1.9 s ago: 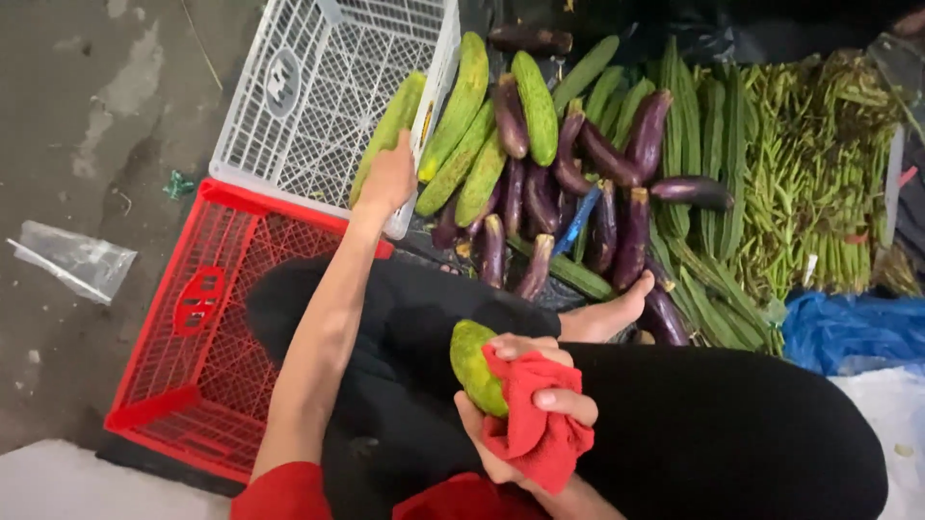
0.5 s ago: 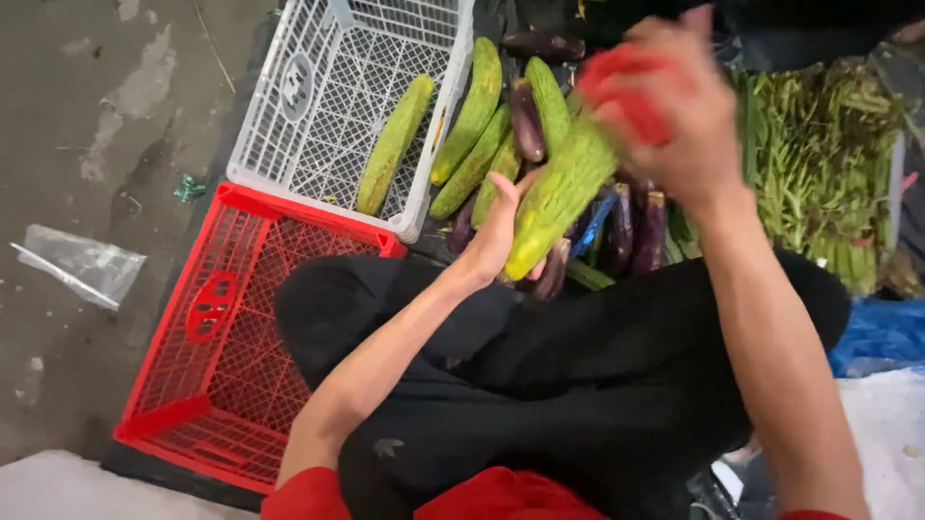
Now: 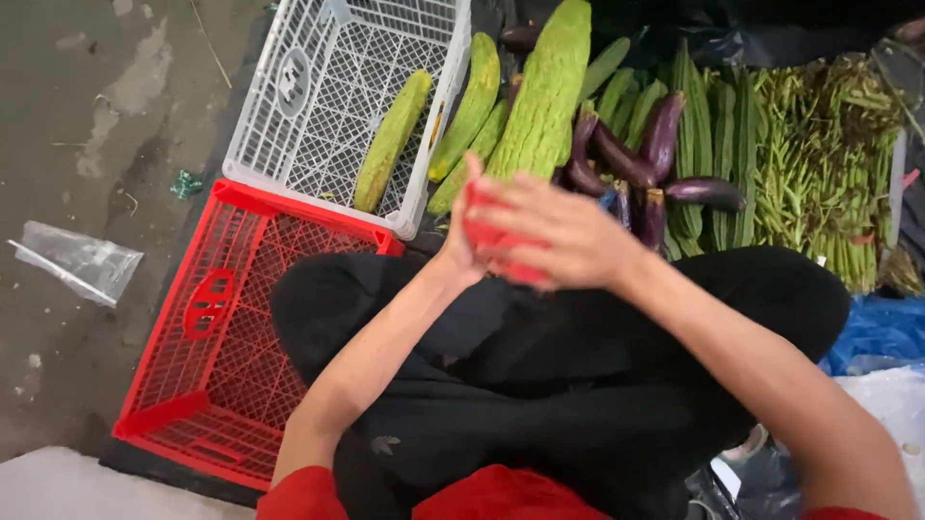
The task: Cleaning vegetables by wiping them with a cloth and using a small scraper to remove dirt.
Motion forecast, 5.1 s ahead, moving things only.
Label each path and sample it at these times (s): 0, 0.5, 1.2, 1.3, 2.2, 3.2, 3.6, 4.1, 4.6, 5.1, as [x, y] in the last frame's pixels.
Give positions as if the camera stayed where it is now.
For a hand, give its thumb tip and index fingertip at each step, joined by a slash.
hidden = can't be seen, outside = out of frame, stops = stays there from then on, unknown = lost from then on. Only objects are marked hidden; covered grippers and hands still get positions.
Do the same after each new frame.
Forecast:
red cloth: [500, 234] [575, 168] [562, 163] [523, 225] [478, 267] [513, 200] [526, 214] [523, 232] [585, 114] [552, 207]
yellow-green cucumber: [543, 104] [537, 163] [528, 171] [512, 153] [509, 117] [483, 168] [494, 174] [492, 174] [530, 213] [479, 122]
left hand: [474, 161]/[539, 185] [535, 144]/[539, 158] [521, 149]/[536, 144] [489, 133]/[520, 134] [474, 114]/[519, 97] [460, 134]/[512, 140] [459, 142]/[508, 141] [460, 143]/[508, 146] [519, 135]/[555, 164] [451, 95]/[513, 82]
right hand: [495, 262]/[484, 244] [563, 203]/[571, 155] [544, 179]/[559, 150] [513, 236]/[518, 201] [469, 300]/[441, 276] [518, 215]/[500, 175] [528, 227]/[525, 176] [520, 255]/[529, 194] [615, 97]/[620, 39] [524, 234]/[546, 181]

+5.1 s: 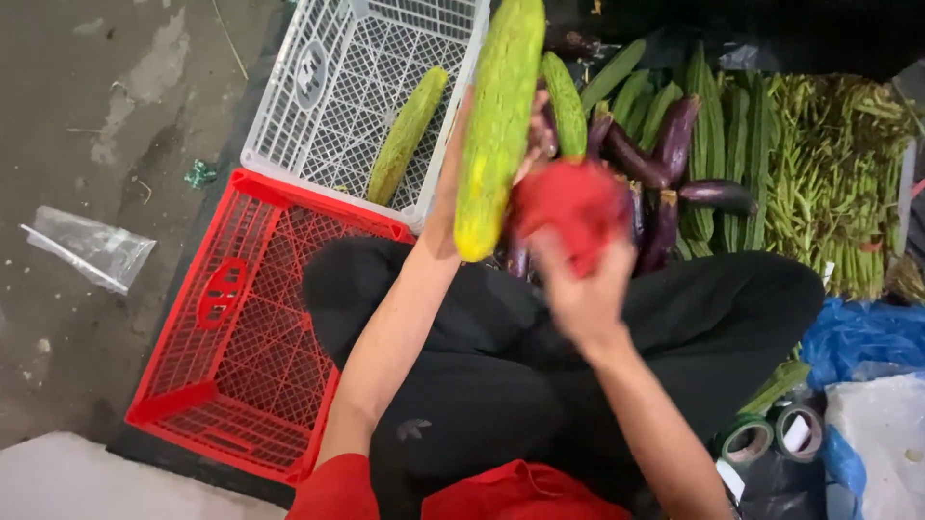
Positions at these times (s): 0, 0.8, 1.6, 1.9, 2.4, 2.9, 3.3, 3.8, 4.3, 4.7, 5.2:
red cloth: [568, 211] [555, 226] [571, 230] [572, 231] [576, 232] [573, 234] [577, 232] [575, 231] [573, 231] [577, 231] [587, 231]
yellow-green cucumber: [497, 123] [446, 112] [428, 111] [423, 149] stops
curved light green cucumber: [492, 105] [492, 105] [492, 105] [492, 105] [492, 105] [492, 105] [514, 95] [538, 79] [547, 85] [614, 16] [628, 111]
left hand: [469, 94]/[531, 83] [442, 77]/[456, 71] [418, 133]/[415, 144] [468, 111]/[452, 76] [526, 156]/[497, 142] [492, 157]/[448, 162] [482, 145]/[441, 156] [508, 125]/[479, 121] [492, 125]/[477, 129] [392, 88]/[457, 82] [553, 147]/[576, 147]
right hand: [539, 237]/[563, 185] [585, 225]/[570, 221] [585, 207]/[579, 213] [584, 215]/[579, 217] [586, 215]/[580, 221] [583, 215]/[579, 215] [587, 215]/[581, 214] [586, 213]/[579, 219] [583, 211]/[577, 222] [596, 220]/[581, 214] [593, 223]/[581, 217]

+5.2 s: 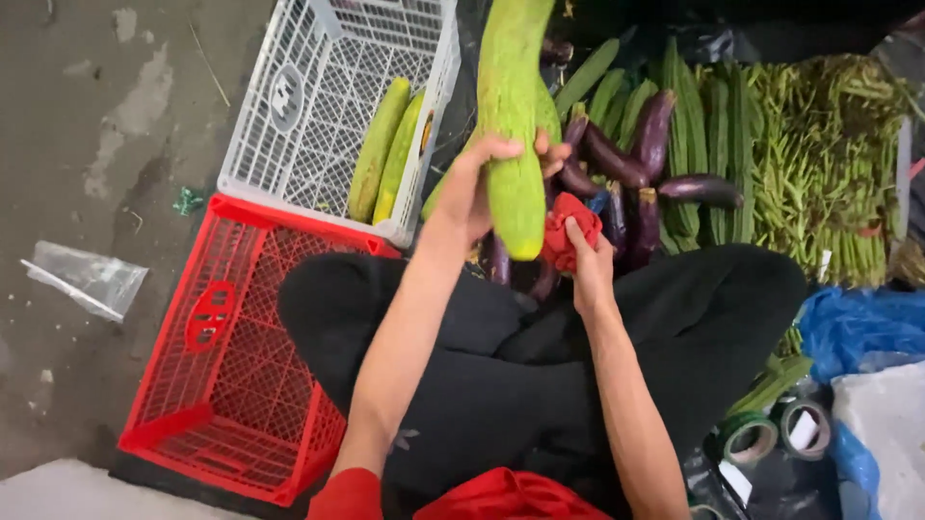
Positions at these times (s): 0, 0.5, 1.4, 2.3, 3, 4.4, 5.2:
red cloth: [568, 230] [556, 230] [589, 212] [585, 178] [553, 206] [570, 209] [570, 205]
curved light green cucumber: [512, 123] [463, 126] [508, 165] [533, 207] [494, 210] [513, 205] [513, 206]
left hand: [516, 149]/[541, 148] [401, 102]/[518, 71] [561, 224]/[529, 187] [546, 243]/[547, 198] [515, 244]/[513, 199] [527, 239]/[514, 194] [516, 245]/[520, 187]
right hand: [573, 222]/[562, 216] [571, 219]/[559, 214] [589, 212]/[599, 206] [531, 232]/[550, 158] [505, 222]/[530, 195] [523, 227]/[561, 206] [507, 237]/[554, 204]

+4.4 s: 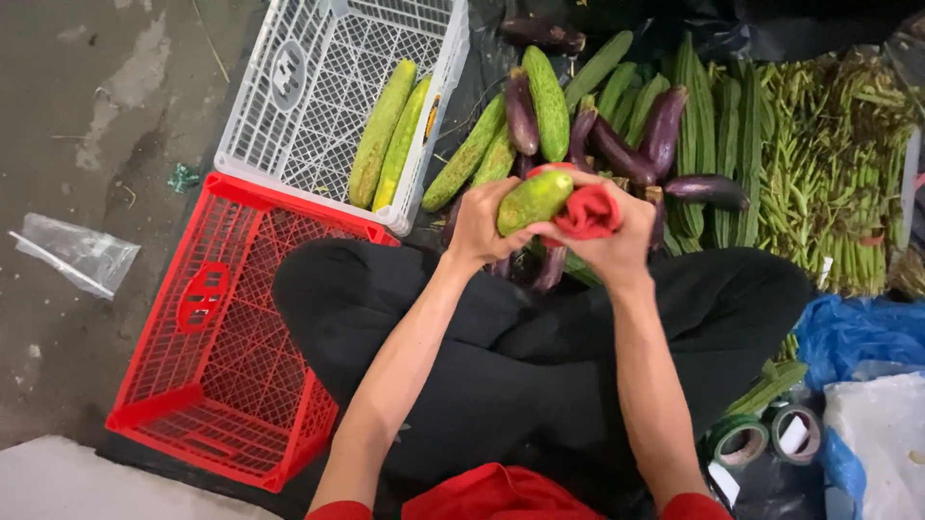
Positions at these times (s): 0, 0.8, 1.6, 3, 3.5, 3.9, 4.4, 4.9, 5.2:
red cloth: [584, 207] [585, 202] [540, 220] [545, 230] [552, 241] stops
curved light green cucumber: [533, 202] [529, 205] [498, 178] [510, 199] [519, 214] [524, 216] [518, 207] [524, 213] [526, 216]
blue utility knife: hidden hidden [597, 220] [583, 186] [590, 207] [614, 196] [605, 199] [623, 204] [611, 204]
left hand: [538, 235]/[525, 189] [528, 241]/[532, 182] [485, 187]/[490, 143] [523, 207]/[527, 173] [527, 264]/[541, 188] [536, 269]/[545, 190] [532, 256]/[537, 179] [545, 259]/[538, 188] [547, 261]/[543, 190]
right hand: [535, 223]/[575, 203] [519, 233]/[568, 201] [612, 199]/[631, 191] [584, 193]/[563, 158] [563, 210]/[570, 213] [571, 205]/[570, 224] [561, 194]/[564, 214] [575, 188]/[577, 206] [565, 209]/[578, 223]

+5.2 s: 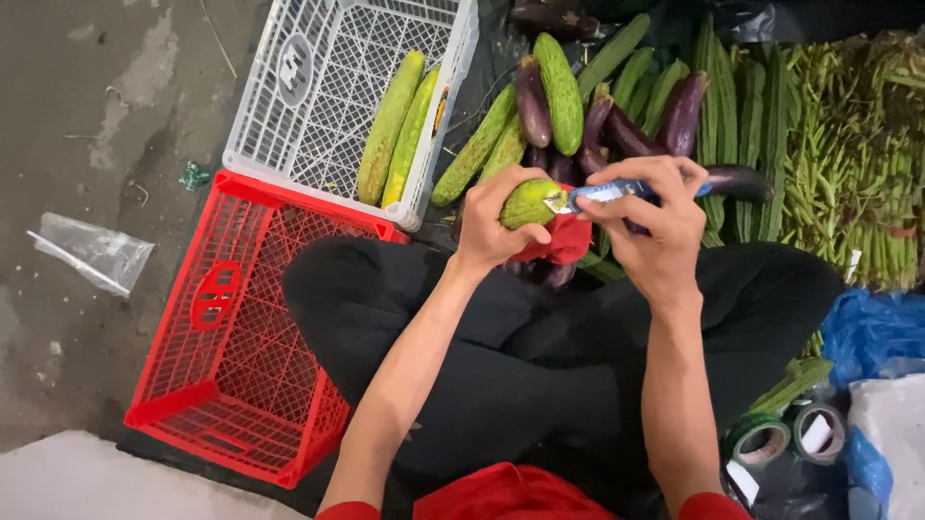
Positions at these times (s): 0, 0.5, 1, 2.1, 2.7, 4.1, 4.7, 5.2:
red cloth: [564, 235] [563, 238] [569, 226] [568, 224] [566, 222] [578, 165] [558, 186] [543, 210]
curved light green cucumber: [532, 204] [533, 204] [536, 209] [536, 206] [532, 203] [529, 204] [519, 210] [519, 220]
blue utility knife: [622, 191] [632, 198] [655, 170] [727, 200] [671, 172] [600, 231] stops
left hand: [554, 250]/[550, 176] [556, 252]/[550, 175] [566, 238]/[549, 187] [566, 233]/[547, 184] [558, 240]/[552, 180] [549, 232]/[551, 178] [475, 212]/[541, 187] [521, 233]/[519, 218]
right hand: [573, 196]/[586, 211] [589, 183]/[584, 218] [628, 173]/[646, 154] [727, 159]/[821, 119] [658, 176]/[702, 98] [599, 188]/[581, 176] [592, 245]/[558, 213] [513, 241]/[538, 203]

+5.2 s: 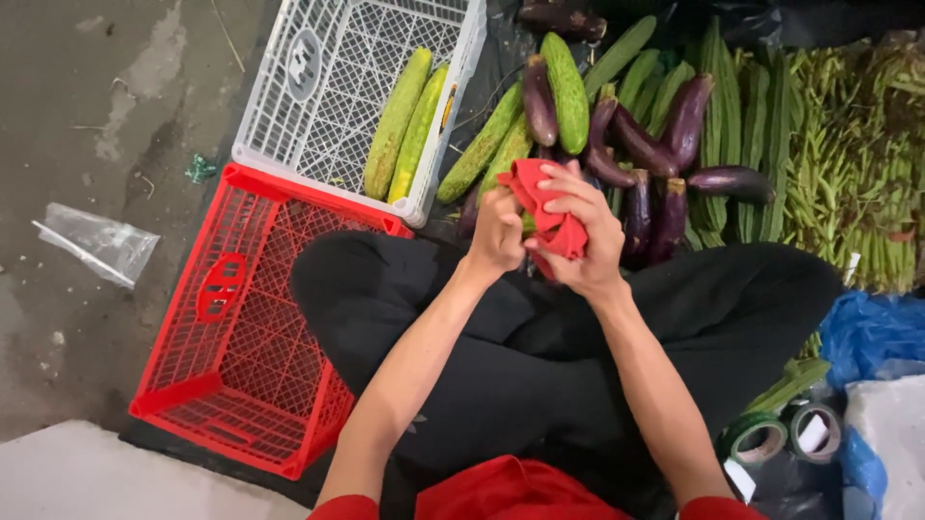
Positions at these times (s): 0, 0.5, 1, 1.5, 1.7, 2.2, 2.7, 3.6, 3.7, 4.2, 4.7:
red cloth: [551, 209] [553, 222] [550, 230] [540, 242] [535, 248] [533, 245] [529, 255] [549, 195] [555, 193] [591, 210] [590, 218]
curved light green cucumber: [526, 220] [535, 224] [536, 220] [525, 241] [525, 251] [522, 249] [517, 258] [520, 191] [529, 192] [553, 201] [560, 213]
left hand: [529, 232]/[526, 218] [519, 211]/[527, 218] [518, 207]/[543, 213] [513, 223]/[525, 241] [511, 230]/[523, 247] [516, 231]/[522, 231] [499, 237]/[536, 240] [516, 200]/[501, 148] [527, 196]/[507, 145] [555, 236]/[539, 149] [546, 234]/[551, 180]
right hand: [521, 240]/[546, 203] [544, 227]/[543, 200] [532, 237]/[552, 190] [523, 259]/[541, 218] [521, 264]/[539, 226] [523, 261]/[533, 224] [526, 272]/[527, 230] [547, 198]/[554, 155] [560, 191]/[565, 148] [597, 225]/[619, 191] [572, 236]/[607, 186]

